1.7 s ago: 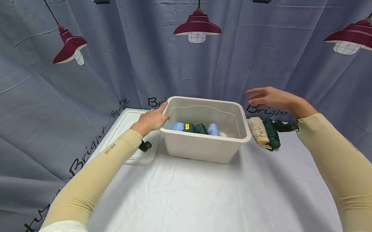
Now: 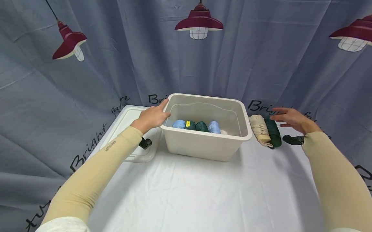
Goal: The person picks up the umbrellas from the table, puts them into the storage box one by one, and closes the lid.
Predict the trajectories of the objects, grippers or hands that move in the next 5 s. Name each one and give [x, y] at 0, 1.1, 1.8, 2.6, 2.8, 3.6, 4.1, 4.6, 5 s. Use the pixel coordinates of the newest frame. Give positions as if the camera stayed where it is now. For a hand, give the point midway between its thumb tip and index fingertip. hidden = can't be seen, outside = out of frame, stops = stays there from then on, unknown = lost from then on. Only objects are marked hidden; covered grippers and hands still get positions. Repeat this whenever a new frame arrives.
dark green folded umbrella: [273, 131] [274, 130] [274, 130] [278, 130] [278, 128] [272, 119] [267, 116] [259, 115] [249, 116]
right hand: [276, 113] [279, 124] [280, 125] [285, 124] [286, 121] [282, 109] [276, 104] [267, 100] [254, 101]

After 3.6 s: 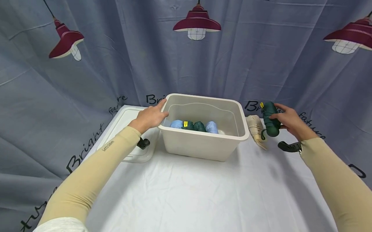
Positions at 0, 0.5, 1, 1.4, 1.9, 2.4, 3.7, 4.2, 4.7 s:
dark green folded umbrella: [270, 119] [266, 115] [259, 112] [250, 112] [237, 114] [232, 117] [226, 125] [225, 127] [223, 129]
right hand: [278, 109] [272, 104] [264, 101] [251, 101] [237, 104] [231, 108] [225, 122] [226, 126] [228, 127]

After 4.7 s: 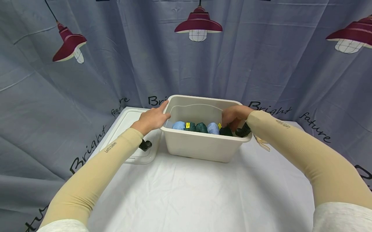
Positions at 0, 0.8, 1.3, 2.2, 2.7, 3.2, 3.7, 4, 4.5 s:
beige folded umbrella: [260, 139] [260, 139] [260, 139] [260, 139] [260, 139] [260, 139] [260, 139] [260, 139] [264, 129]
right hand: [230, 128] [225, 114] [233, 104] [257, 100] [265, 104] [267, 109] [265, 116] [265, 119] [265, 123]

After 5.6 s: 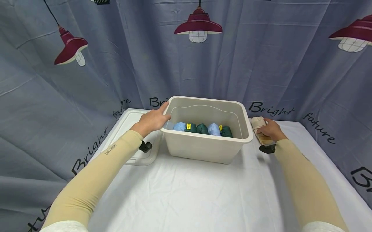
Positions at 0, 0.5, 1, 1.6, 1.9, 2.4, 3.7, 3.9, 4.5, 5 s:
beige folded umbrella: [262, 131] [263, 130] [263, 125] [259, 112] [257, 107] [250, 103] [221, 117] [218, 118] [214, 121] [212, 124]
right hand: [268, 126] [270, 125] [269, 119] [265, 105] [262, 100] [255, 94] [223, 110] [219, 112] [214, 120] [212, 122]

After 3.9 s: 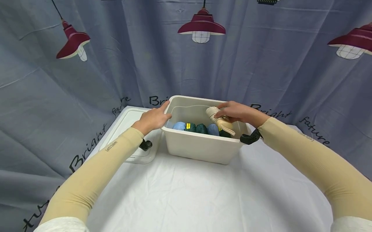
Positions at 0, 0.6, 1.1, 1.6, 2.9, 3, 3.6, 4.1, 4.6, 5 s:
beige folded umbrella: [219, 119] [215, 122] [212, 124] [208, 127] stops
left hand: [175, 107] [174, 107] [174, 107] [174, 106] [174, 107] [174, 107] [175, 107] [175, 106] [165, 106] [153, 116]
right hand: [220, 112] [215, 120] [213, 122] [212, 126] [221, 119] [223, 119] [243, 116] [247, 117] stops

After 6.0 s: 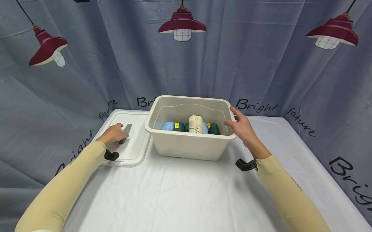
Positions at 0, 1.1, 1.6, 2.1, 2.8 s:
white box lid with gray handle: [124, 136] [124, 136] [121, 124] [120, 109] hidden
left hand: [128, 131] [129, 130] [125, 119] [124, 103] unknown

